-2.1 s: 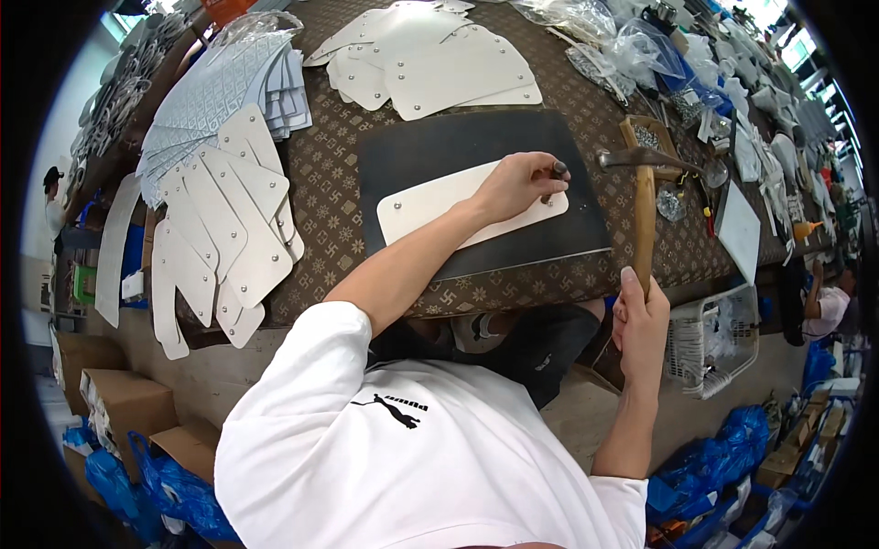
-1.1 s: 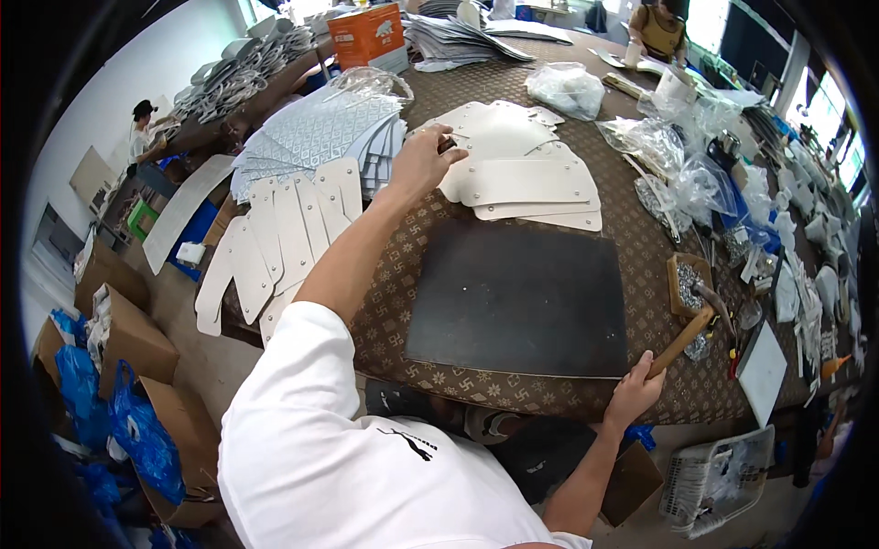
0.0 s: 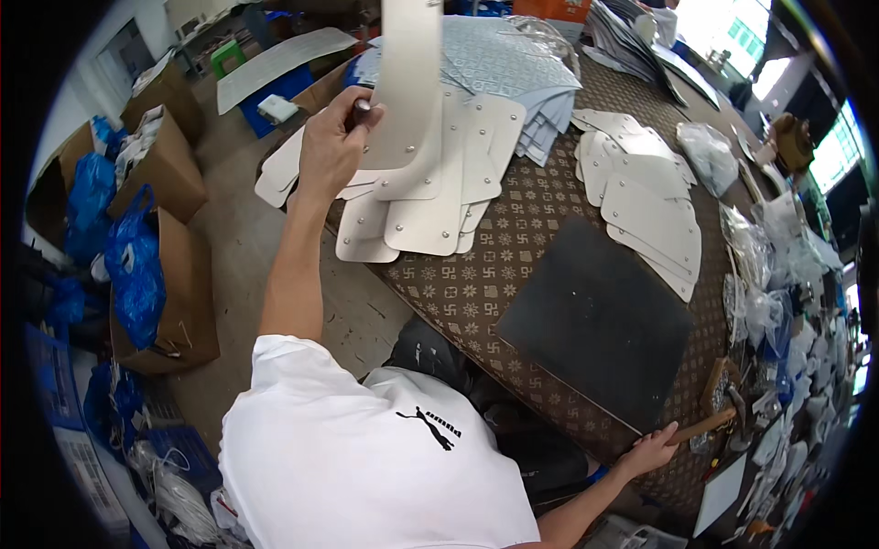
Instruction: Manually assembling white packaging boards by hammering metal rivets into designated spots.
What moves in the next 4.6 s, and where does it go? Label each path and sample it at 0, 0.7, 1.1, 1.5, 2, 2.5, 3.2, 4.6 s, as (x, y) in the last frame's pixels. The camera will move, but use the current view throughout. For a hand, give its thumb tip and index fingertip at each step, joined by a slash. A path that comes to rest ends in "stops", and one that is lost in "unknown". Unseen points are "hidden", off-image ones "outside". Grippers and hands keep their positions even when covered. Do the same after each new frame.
wooden-handled claw hammer: (707, 424) (711, 467) (673, 356) (624, 310) (727, 359) (695, 399) (762, 513) (695, 425)
metal rivet punch: (360, 110) (589, 244) (580, 267) (586, 272) (563, 303) (579, 297) (667, 338) (630, 311)
white riveted board: (408, 80) (597, 332) stops
left hand: (380, 116)/(369, 112) (595, 255)/(597, 249) (580, 278)/(585, 271) (581, 284)/(587, 276) (560, 311)/(571, 310) (580, 310)/(590, 306) (665, 346)/(668, 341) (628, 335)/(633, 315)
right hand: (678, 423)/(666, 428) (667, 468)/(647, 480) (643, 404)/(623, 416) (621, 364)/(607, 386) (676, 430)/(652, 440) (642, 443)/(622, 455) (748, 501)/(725, 493) (654, 451)/(638, 464)

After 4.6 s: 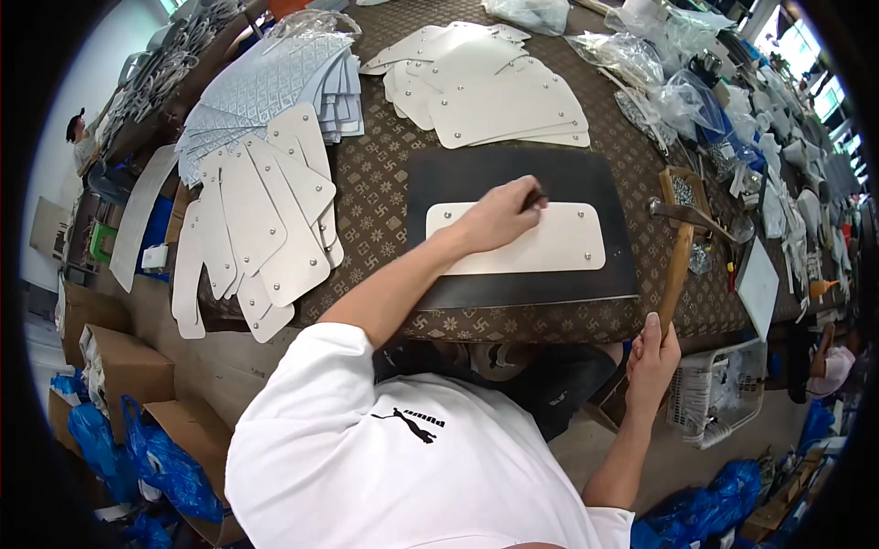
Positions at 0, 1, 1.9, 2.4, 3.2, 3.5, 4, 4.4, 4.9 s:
wooden-handled claw hammer: (679, 261) (696, 239) (692, 236) (715, 284) (762, 252) (560, 225) (700, 255) (601, 267) (684, 295)
metal rivet punch: (532, 199) (313, 129) (182, 225) (462, 185) (466, 198) (477, 204) (474, 246) (487, 244) (597, 187)
white riveted board: (217, 233) (217, 233) (199, 180) (523, 241) stops
left hand: (545, 223)/(538, 200) (321, 133)/(305, 129) (198, 220)/(187, 213) (472, 191)/(465, 183) (469, 212)/(470, 202) (481, 219)/(476, 204) (480, 265)/(480, 246) (492, 261)/(491, 244) (605, 199)/(602, 189)
right hand: (654, 312)/(647, 334) (668, 251)/(653, 270) (666, 251)/(655, 271) (685, 309)/(669, 330) (646, 263)/(621, 263) (555, 287)/(559, 307) (665, 325)/(642, 325) (588, 335)/(585, 357) (652, 345)/(636, 364)

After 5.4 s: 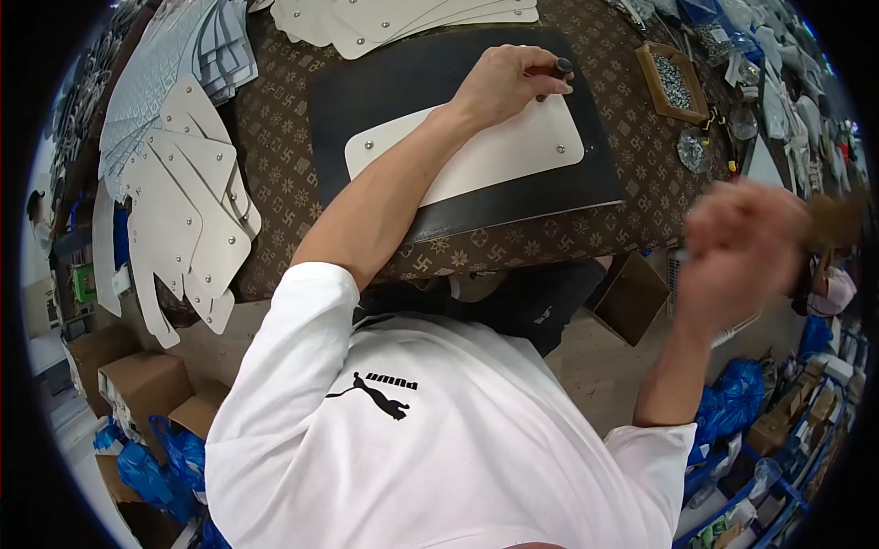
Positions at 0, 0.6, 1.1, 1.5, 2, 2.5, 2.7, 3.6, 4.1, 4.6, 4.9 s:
wooden-handled claw hammer: (831, 222) (834, 298) (661, 190) (690, 176) (662, 119) (660, 122) (662, 129) (677, 134) (677, 143) (681, 159) (638, 18)
metal rivet punch: (556, 74) (587, 129) (584, 133) (438, 89) (370, 113) (365, 76) outside (158, 229) (377, 111) (365, 96) (376, 106)
white riveted board: (467, 151) (467, 151) (467, 151) (471, 144) (463, 141) (464, 98) outside stops
white riveted board: (170, 226) (170, 226) (170, 226) (170, 226) (170, 226) (170, 226) (170, 226) (160, 205) (433, 148) (459, 148) (459, 148)
left hand: (569, 92)/(565, 79) (590, 140)/(594, 132) (589, 141)/(589, 131) (464, 120)/(446, 84) (388, 161)/(368, 107) (385, 108)/(365, 83) outside (174, 217)/(164, 220) (385, 133)/(374, 113) (373, 101)/(377, 89) (388, 116)/(385, 101)
right hand: (735, 192)/(714, 204) (788, 335)/(762, 325) (650, 255)/(645, 273) (661, 222)/(650, 247) (635, 157)/(620, 175) (633, 156)/(622, 172) (634, 154)/(624, 168) (648, 154)/(638, 166) (645, 165)/(638, 184) (633, 211)/(620, 241) (614, 203)/(575, 230)

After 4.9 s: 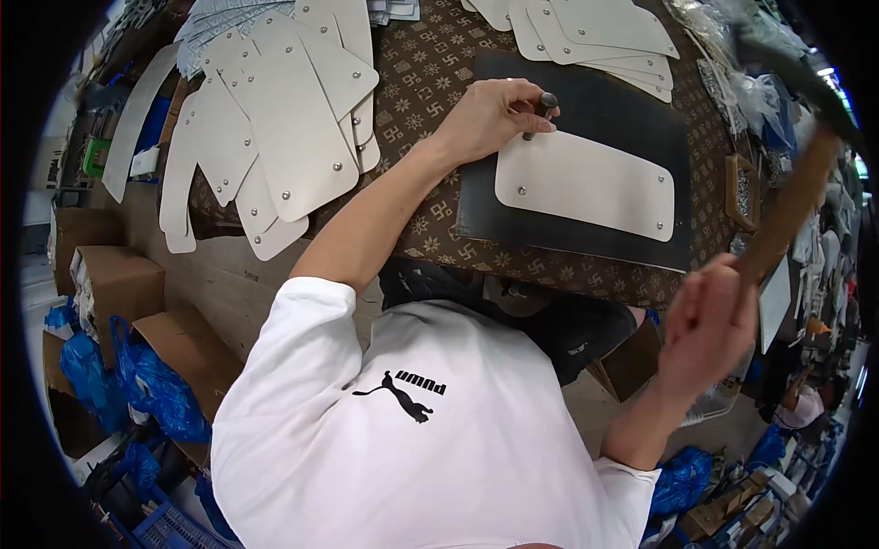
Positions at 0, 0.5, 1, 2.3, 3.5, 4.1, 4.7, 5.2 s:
wooden-handled claw hammer: (794, 192) (685, 177) (719, 212) (690, 186) (641, 223) (765, 304) (772, 229) (800, 310)
metal rivet punch: (540, 113) (535, 108) (504, 123) (503, 112) (553, 168) (683, 160) (676, 164) (674, 204)
left hand: (550, 127)/(548, 113) (546, 121)/(548, 111) (517, 127)/(518, 123) (514, 140)/(513, 128) (547, 178)/(555, 166) (684, 166)/(687, 159) (672, 177)/(673, 170) (673, 211)/(678, 206)
right hand: (746, 278)/(714, 286) (649, 251)/(645, 269) (679, 282)/(666, 297) (660, 221)/(650, 239) (629, 300)/(631, 311) (726, 337)/(713, 343) (754, 293)/(739, 304) (758, 352)/(744, 362)

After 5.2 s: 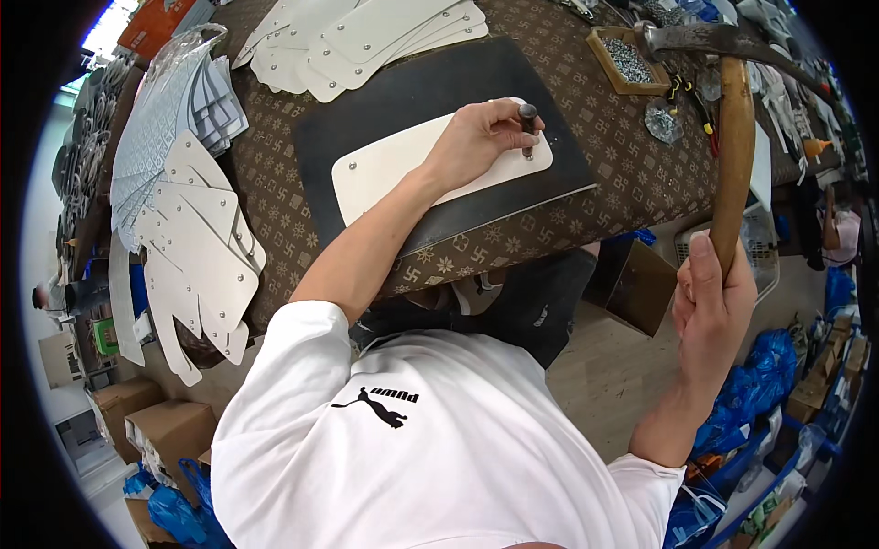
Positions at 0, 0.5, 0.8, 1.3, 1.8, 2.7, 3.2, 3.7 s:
wooden-handled claw hammer: (735, 137) (593, 167) (658, 145) (641, 113) (624, 109) (643, 101) (645, 108) (662, 134)
metal rivet punch: (527, 128) (535, 139) (456, 106) (354, 162) (237, 42) (193, 315) (126, 260) (358, 115)
white riveted board: (439, 162) (439, 162) (439, 162) (443, 164) outside stops
white riveted board: (172, 288) (172, 288) (172, 288) (172, 288) (172, 288) (174, 290) (89, 194) (435, 156)
left hand: (529, 135)/(534, 126) (534, 142)/(540, 133) (472, 112)/(470, 111) (366, 191)/(351, 148) (263, 32)/(255, 30) (205, 302)/(204, 318) (140, 253)/(128, 246) (375, 126)/(370, 119)
right hand: (705, 230)/(695, 251) (624, 250)/(625, 267) (629, 211)/(629, 235) (611, 144)/(609, 160) (599, 144)/(594, 157) (620, 129)/(615, 142) (616, 137)/(612, 152) (633, 169)/(628, 191)

